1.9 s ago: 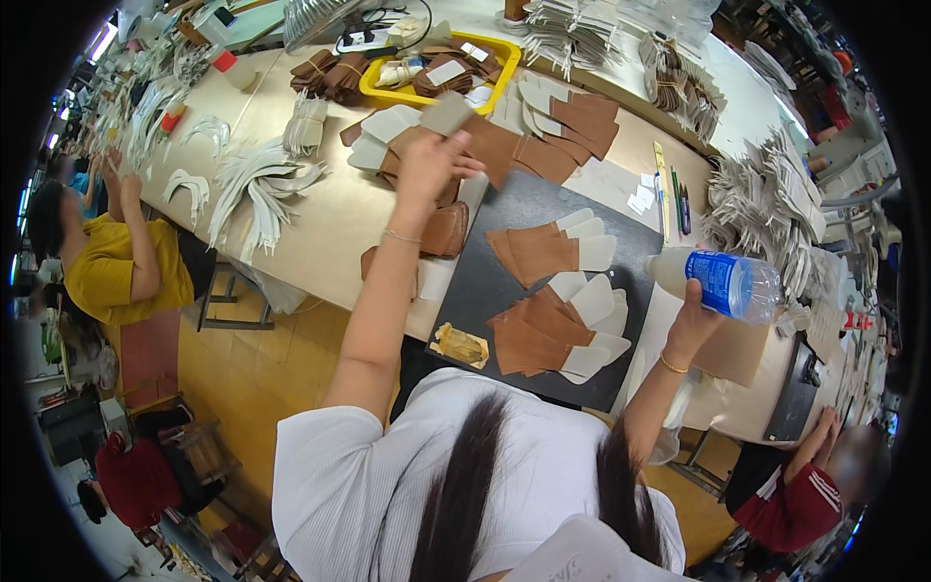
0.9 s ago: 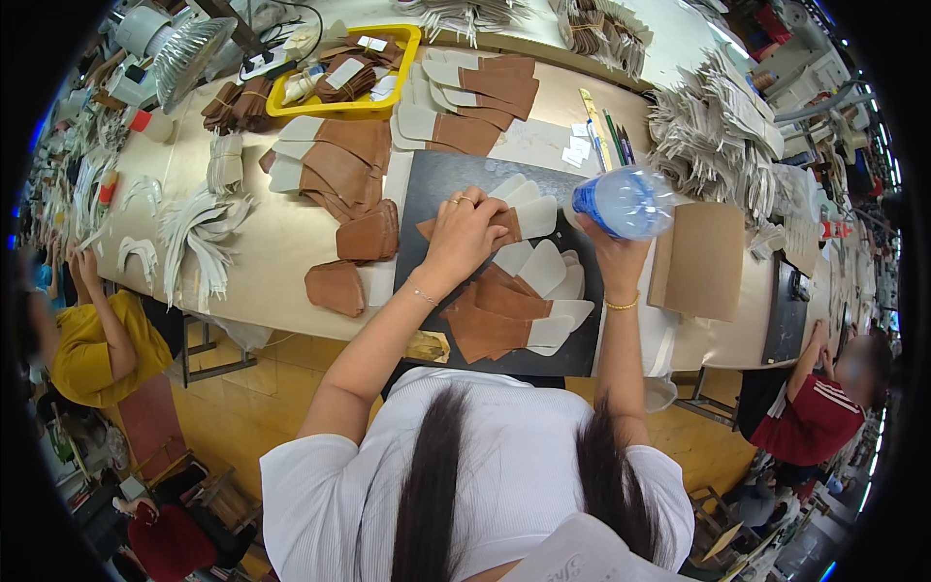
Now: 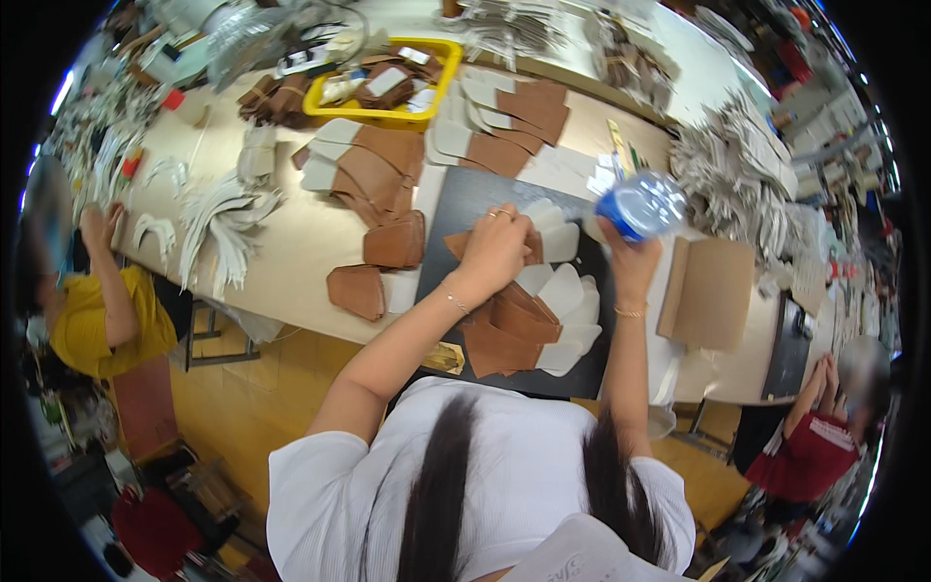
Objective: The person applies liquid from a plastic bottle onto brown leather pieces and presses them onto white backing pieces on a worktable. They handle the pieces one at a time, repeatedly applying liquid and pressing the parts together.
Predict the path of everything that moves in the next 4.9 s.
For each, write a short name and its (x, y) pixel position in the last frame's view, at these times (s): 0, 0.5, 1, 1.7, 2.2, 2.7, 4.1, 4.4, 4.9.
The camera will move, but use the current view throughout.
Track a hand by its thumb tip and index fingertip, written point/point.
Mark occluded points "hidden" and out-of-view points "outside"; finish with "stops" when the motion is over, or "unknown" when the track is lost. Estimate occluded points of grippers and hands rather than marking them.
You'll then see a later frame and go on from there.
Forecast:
clear plastic bottle with blue label: (637, 208) (688, 253) (667, 236) (568, 216) (552, 198) (677, 219) (683, 258) (684, 257) (558, 203)
brown leather piece with white end: (529, 244) (472, 188) (354, 178) (353, 178) (353, 178) (353, 178) hidden hidden hidden
brown leather piece with white end: hidden (513, 244) (513, 244) (513, 244) (513, 244) (522, 217) (362, 167) stops
left hand: (522, 249)/(528, 232) (464, 182)/(464, 169) (389, 176)/(385, 209) (514, 244)/(515, 226) (514, 246)/(515, 228) (512, 224)/(514, 208) (528, 488)/(549, 470) (556, 401)/(555, 400) (499, 261)/(510, 242)
right hand: (601, 218)/(615, 213) (667, 248)/(691, 232) (628, 237)/(657, 218) (538, 236)/(553, 210) (533, 220)/(548, 202) (638, 221)/(670, 196) (645, 263)/(687, 226) (648, 261)/(688, 224) (521, 234)/(543, 191)

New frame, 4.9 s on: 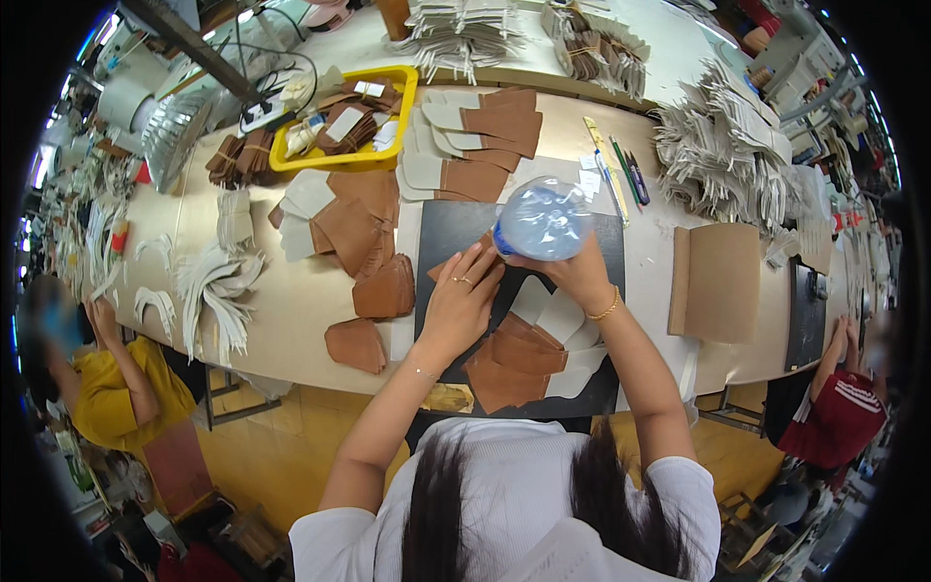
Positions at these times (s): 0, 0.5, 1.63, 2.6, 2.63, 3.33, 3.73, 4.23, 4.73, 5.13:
clear plastic bottle with blue label: (543, 221) (532, 219) (618, 167) (680, 245) (681, 246) (695, 269) (695, 270) (698, 271) (668, 240) (553, 203)
brown leather piece with white end: (477, 255) (477, 255) (477, 255) (329, 224) stops
left hand: (493, 289)/(501, 268) (496, 289)/(503, 273) (501, 282)/(504, 266) (320, 227)/(299, 236) (313, 228)/(287, 240) (541, 384)/(548, 349) (539, 386)/(545, 374) (532, 381)/(526, 363) (483, 242)/(470, 224) (484, 261)/(478, 245)
right hand: (509, 261)/(525, 211) (506, 255)/(522, 213) (582, 186)/(602, 168) (667, 247)/(681, 230) (666, 248)/(681, 231) (679, 267)/(696, 253) (680, 269)/(697, 255) (683, 268)/(702, 250) (630, 248)/(653, 219) (511, 250)/(528, 208)

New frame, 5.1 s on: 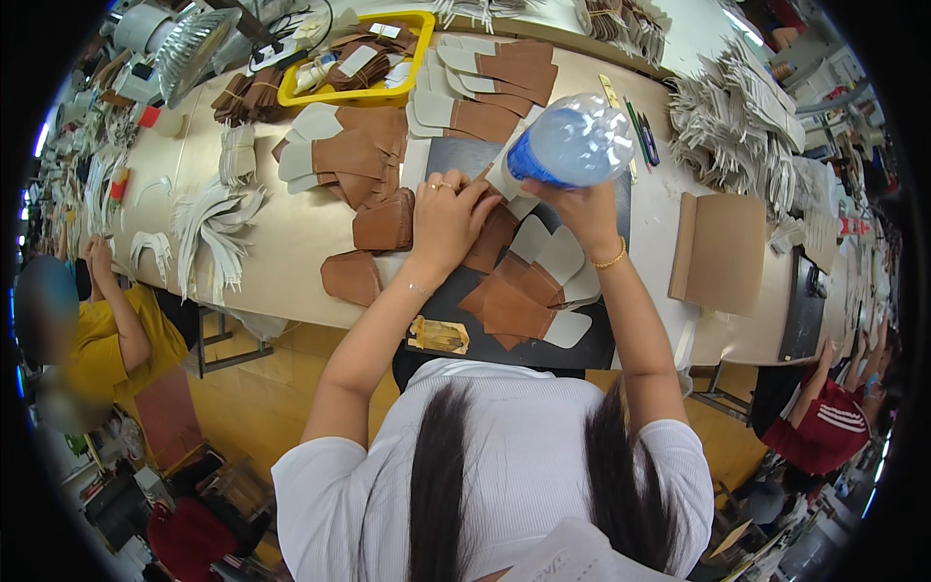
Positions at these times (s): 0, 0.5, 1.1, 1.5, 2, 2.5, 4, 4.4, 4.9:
clear plastic bottle with blue label: (564, 145) (588, 138) (561, 125) (593, 93) (614, 117) (670, 167) (500, 131) (491, 113) (604, 101)
brown leather piece with white end: (482, 186) (482, 186) (482, 186) (482, 186) (492, 195) (437, 159) (329, 161) stops
left hand: (490, 202)/(485, 185) (493, 228)/(493, 210) (494, 226)/(493, 209) (498, 226)/(494, 207) (497, 202)/(489, 185) (435, 150)/(430, 146) (513, 231)/(503, 193) (514, 231)/(504, 192) (507, 188)/(493, 166)
right hand: (519, 187)/(539, 148) (535, 173)/(554, 142) (510, 164)/(528, 133) (537, 124)/(562, 102) (571, 142)/(598, 110) (630, 171)/(662, 147) (492, 166)/(517, 115) (481, 154)/(509, 108) (559, 123)/(582, 102)

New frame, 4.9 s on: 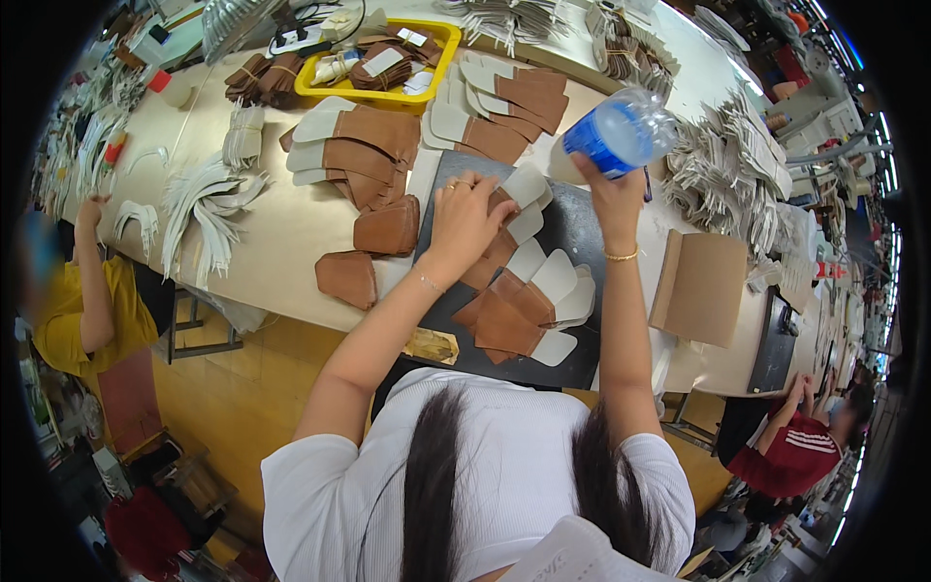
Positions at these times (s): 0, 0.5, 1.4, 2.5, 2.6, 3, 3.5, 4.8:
clear plastic bottle with blue label: (614, 138) (623, 163) (554, 224) (611, 180) (571, 226) (641, 209) (652, 224) (610, 186)
brown leather piece with white end: (496, 201) (481, 187) (347, 158) (347, 158) (347, 158) (347, 158) hidden hidden
brown leather piece with white end: (499, 244) (499, 244) (499, 244) (499, 244) (499, 244) (501, 238) (373, 138) (355, 125)
left hand: (509, 208)/(498, 186) (491, 184)/(479, 174) (498, 261)/(499, 241) (500, 257)/(502, 238) (502, 249)/(502, 232) (504, 240)/(498, 218) (366, 132)/(357, 120) (376, 151)/(352, 129)
right hand: (571, 153)/(593, 136) (578, 180)/(601, 160) (531, 232)/(549, 200) (559, 199)/(579, 173) (536, 233)/(558, 195) (596, 214)/(626, 185) (613, 224)/(650, 195) (558, 203)/(582, 173)

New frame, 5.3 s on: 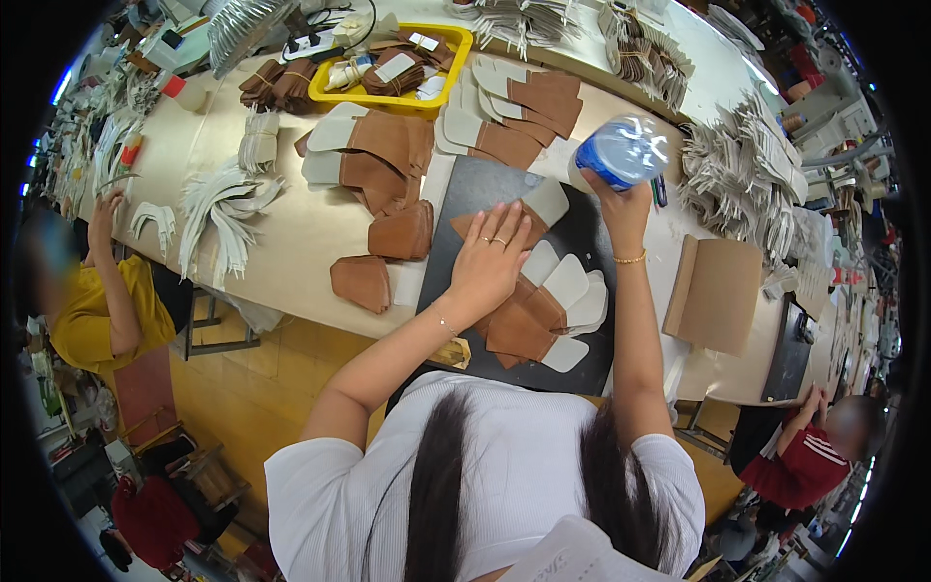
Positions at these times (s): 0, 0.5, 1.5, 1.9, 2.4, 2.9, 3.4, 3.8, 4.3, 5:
clear plastic bottle with blue label: (621, 154) (626, 162) (682, 214) (683, 216) (602, 188) (586, 163) (558, 161) (657, 159) (666, 193) (676, 202)
brown leather piece with white end: (519, 223) (519, 223) (515, 223) (350, 156) stops
left hand: (525, 255)/(526, 218) (529, 258)/(529, 222) (509, 202)/(509, 190) (349, 144)/(359, 156) (508, 229)/(504, 215) (514, 243)/(517, 227) (517, 243)/(516, 227) (509, 224)/(501, 208) (507, 214)/(498, 212) (463, 206)/(458, 206)
right hand: (580, 174)/(594, 162) (575, 183)/(592, 165) (656, 210)/(674, 191) (662, 214)/(685, 194) (567, 210)/(585, 185) (551, 193)/(568, 172) (523, 197)/(542, 171) (616, 170)/(640, 156) (625, 201)/(649, 180) (645, 204)/(672, 184)

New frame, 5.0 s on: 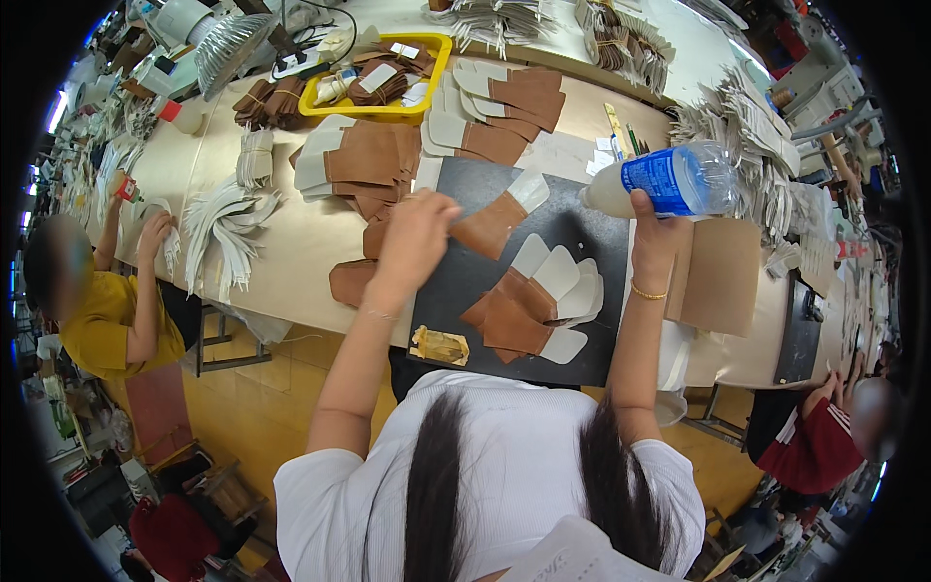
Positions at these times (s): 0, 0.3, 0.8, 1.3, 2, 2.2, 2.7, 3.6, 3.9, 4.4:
clear plastic bottle with blue label: (662, 182) (670, 194) (674, 203) (684, 207) (689, 208) (683, 205) (699, 222) (690, 232) (685, 232) (692, 237)
brown leather piece with white end: (500, 215) (500, 215) (500, 215) (500, 215) (500, 215) (500, 215) (506, 205) (366, 140) stops
left hand: (450, 206)/(446, 206) (497, 208)/(492, 207) (478, 202)/(474, 202) (249, 336)/(248, 344) (230, 274)/(197, 275) (392, 186)/(371, 164) (516, 153)/(510, 150) (542, 333)/(542, 300) (529, 351)/(534, 337) (496, 286)/(506, 263)
right hand: (629, 187)/(656, 165) (635, 199)/(662, 177) (643, 207)/(668, 186) (670, 207)/(686, 188) (676, 207)/(687, 186) (671, 204)/(683, 182) (682, 222)/(697, 197) (656, 240)/(684, 210) (649, 237)/(675, 211) (659, 237)/(684, 218)

